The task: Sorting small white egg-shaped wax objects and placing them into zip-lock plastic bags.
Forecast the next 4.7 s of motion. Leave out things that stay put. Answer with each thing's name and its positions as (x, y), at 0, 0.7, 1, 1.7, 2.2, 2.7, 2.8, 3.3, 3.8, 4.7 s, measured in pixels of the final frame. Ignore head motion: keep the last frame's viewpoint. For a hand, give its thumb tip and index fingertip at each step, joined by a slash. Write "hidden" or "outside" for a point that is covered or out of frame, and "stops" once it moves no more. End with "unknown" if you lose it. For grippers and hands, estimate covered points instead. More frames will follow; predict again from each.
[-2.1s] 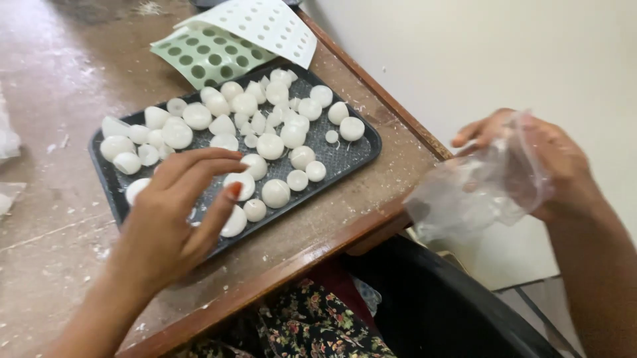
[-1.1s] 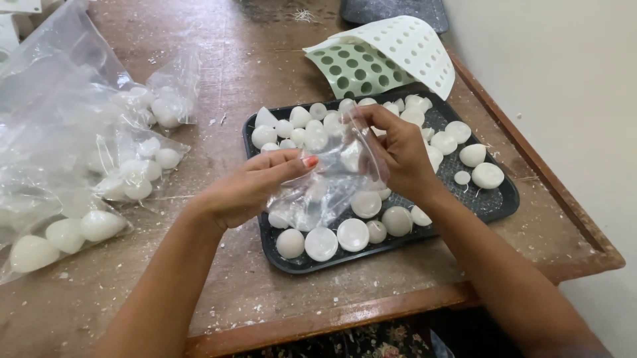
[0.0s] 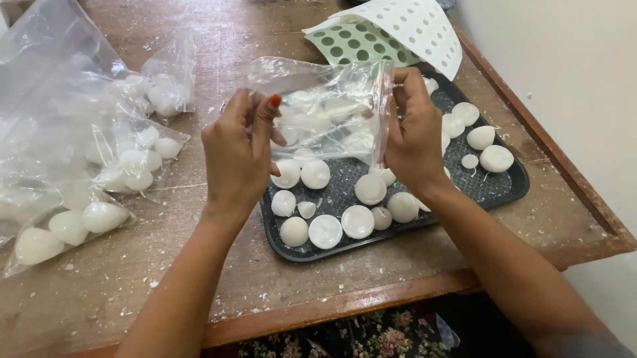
small clear zip-lock bag: (318, 109) (304, 97) (304, 98) (286, 127) (282, 140) (253, 141) (255, 141) (255, 136) (257, 136) (265, 132)
left hand: (280, 98)/(277, 116) (255, 89)/(257, 103) (240, 84)/(246, 105) (298, 140)/(302, 113) (266, 141)/(278, 122) (280, 156)/(293, 121) (282, 155)/(297, 124) (278, 151)/(298, 129) (285, 155)/(303, 126) (278, 154)/(298, 123)
right hand: (378, 95)/(376, 85) (344, 139)/(356, 88) (349, 146)/(348, 94) (320, 163)/(325, 126) (312, 212)/(303, 207) (399, 138)/(398, 124) (388, 146)/(386, 129) (389, 140)/(388, 128) (432, 116)/(428, 114) (464, 169)/(461, 154)

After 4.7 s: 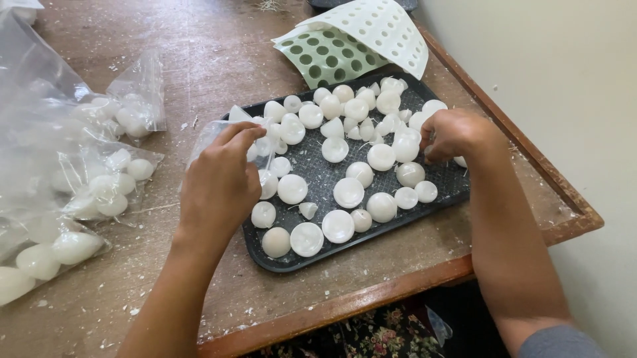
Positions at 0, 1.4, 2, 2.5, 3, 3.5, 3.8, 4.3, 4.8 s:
small clear zip-lock bag: (227, 144) (214, 143) (259, 168) (215, 176) (222, 154) (229, 149) (231, 149) (237, 149) (236, 164)
pinkish-white wax piece: (361, 220) (356, 220) (311, 151) hidden hidden hidden hidden hidden hidden
left hand: (243, 165)/(261, 132) (236, 158)/(252, 132) (244, 169)/(266, 134) (209, 146)/(214, 108) (210, 141)/(210, 101) (213, 142)/(217, 103) (210, 141)/(215, 102) (216, 143)/(226, 103) (224, 148)/(232, 109)
right hand: (435, 165)/(431, 149) (365, 231)/(344, 212) (330, 168)/(308, 146) (221, 143)/(224, 125) (294, 156)/(270, 133) (300, 162)/(276, 147) (317, 164)/(282, 146) (320, 162)/(283, 150) (247, 124)/(232, 103)

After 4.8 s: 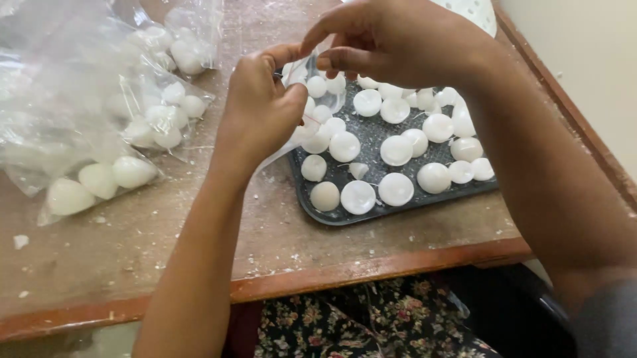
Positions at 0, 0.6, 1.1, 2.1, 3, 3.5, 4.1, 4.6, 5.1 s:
small clear zip-lock bag: (304, 109) (306, 98) (297, 107) (408, 217) (397, 225) (437, 225) (432, 229) (432, 231) (433, 235)
translucent white wax piece: (356, 57) (352, 59) (310, 57) hidden hidden hidden hidden hidden hidden
left hand: (297, 90)/(309, 51) (284, 89)/(299, 44) (280, 84)/(295, 37) (381, 229)/(374, 210) (352, 208)/(347, 182) (452, 217)/(443, 200) (440, 217)/(435, 208) (434, 217)/(434, 212) (439, 225)/(440, 216)
right hand: (328, 66)/(313, 43) (354, 78)/(341, 49) (326, 52)/(319, 17) (468, 214)/(468, 195) (458, 201)/(462, 187) (459, 207)/(462, 191) (458, 207)/(460, 192) (457, 213)/(459, 202) (443, 223)/(448, 212)

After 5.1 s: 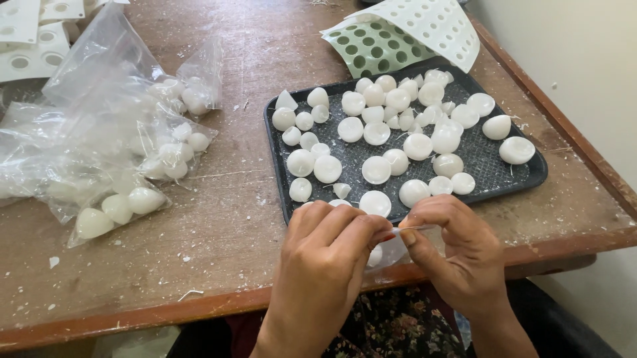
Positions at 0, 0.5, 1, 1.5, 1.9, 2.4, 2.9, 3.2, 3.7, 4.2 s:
small clear zip-lock bag: (388, 247) (387, 248) (386, 252) (384, 257) (384, 257) (381, 254) (376, 251) (372, 256) (373, 249) (374, 239)
left hand: (383, 236)/(383, 227) (371, 246)/(366, 233) (367, 250)/(370, 236) (367, 255)/(368, 242) (364, 257)/(370, 245) (368, 256)/(368, 244) (353, 254)/(354, 228) (354, 254)/(347, 233) (340, 246)/(335, 228) (384, 253)/(365, 250)
right hand: (405, 236)/(408, 224) (406, 235)/(408, 223) (402, 246)/(404, 233) (401, 248)/(401, 235) (401, 248)/(401, 237) (393, 247)/(397, 239) (396, 244)/(398, 239) (393, 249)/(396, 240) (406, 240)/(410, 232) (393, 261)/(401, 238)

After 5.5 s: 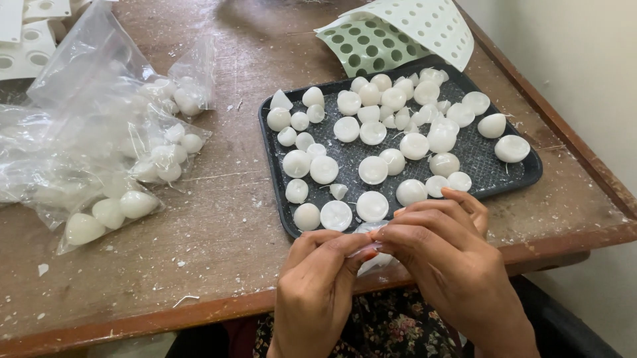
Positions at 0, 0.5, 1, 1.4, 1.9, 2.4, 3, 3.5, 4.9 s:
small clear zip-lock bag: (372, 251) (373, 255) (375, 254) (375, 253) (372, 251) (355, 259) (364, 253) (363, 256) (372, 252)
left hand: (367, 249)/(364, 236) (349, 252)/(363, 233) (359, 251)/(366, 230) (362, 250)/(356, 238) (361, 252)/(360, 242) (369, 250)/(357, 235) (354, 246)/(340, 230) (364, 243)/(351, 239) (362, 257)/(361, 237)
right hand: (392, 246)/(388, 232) (389, 242)/(389, 229) (384, 245)/(386, 229) (386, 241)/(390, 230) (399, 234)/(386, 231) (375, 239)/(374, 235) (383, 238)/(383, 227) (373, 251)/(375, 238) (384, 257)/(392, 243)

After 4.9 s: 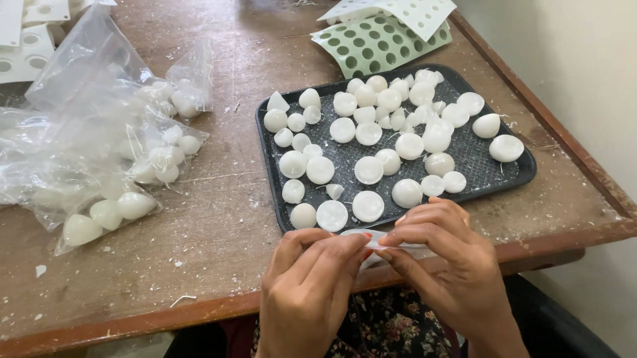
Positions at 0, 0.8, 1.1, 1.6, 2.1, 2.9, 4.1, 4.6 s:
small clear zip-lock bag: (370, 247) (372, 248) (375, 246) (371, 246) (365, 252) (366, 247) hidden (91, 212)
left hand: (360, 252)/(359, 232) (364, 255)/(359, 244) (370, 257)/(360, 237) (367, 253)/(361, 239) (351, 246)/(340, 236) (315, 244)/(299, 223) unknown
right hand: (382, 252)/(390, 238) (386, 256)/(391, 244) (391, 254)/(398, 240) (386, 255)/(395, 243) (399, 242)/(404, 232) (418, 226)/(425, 214) (444, 219)/(446, 203) (428, 223)/(430, 211)

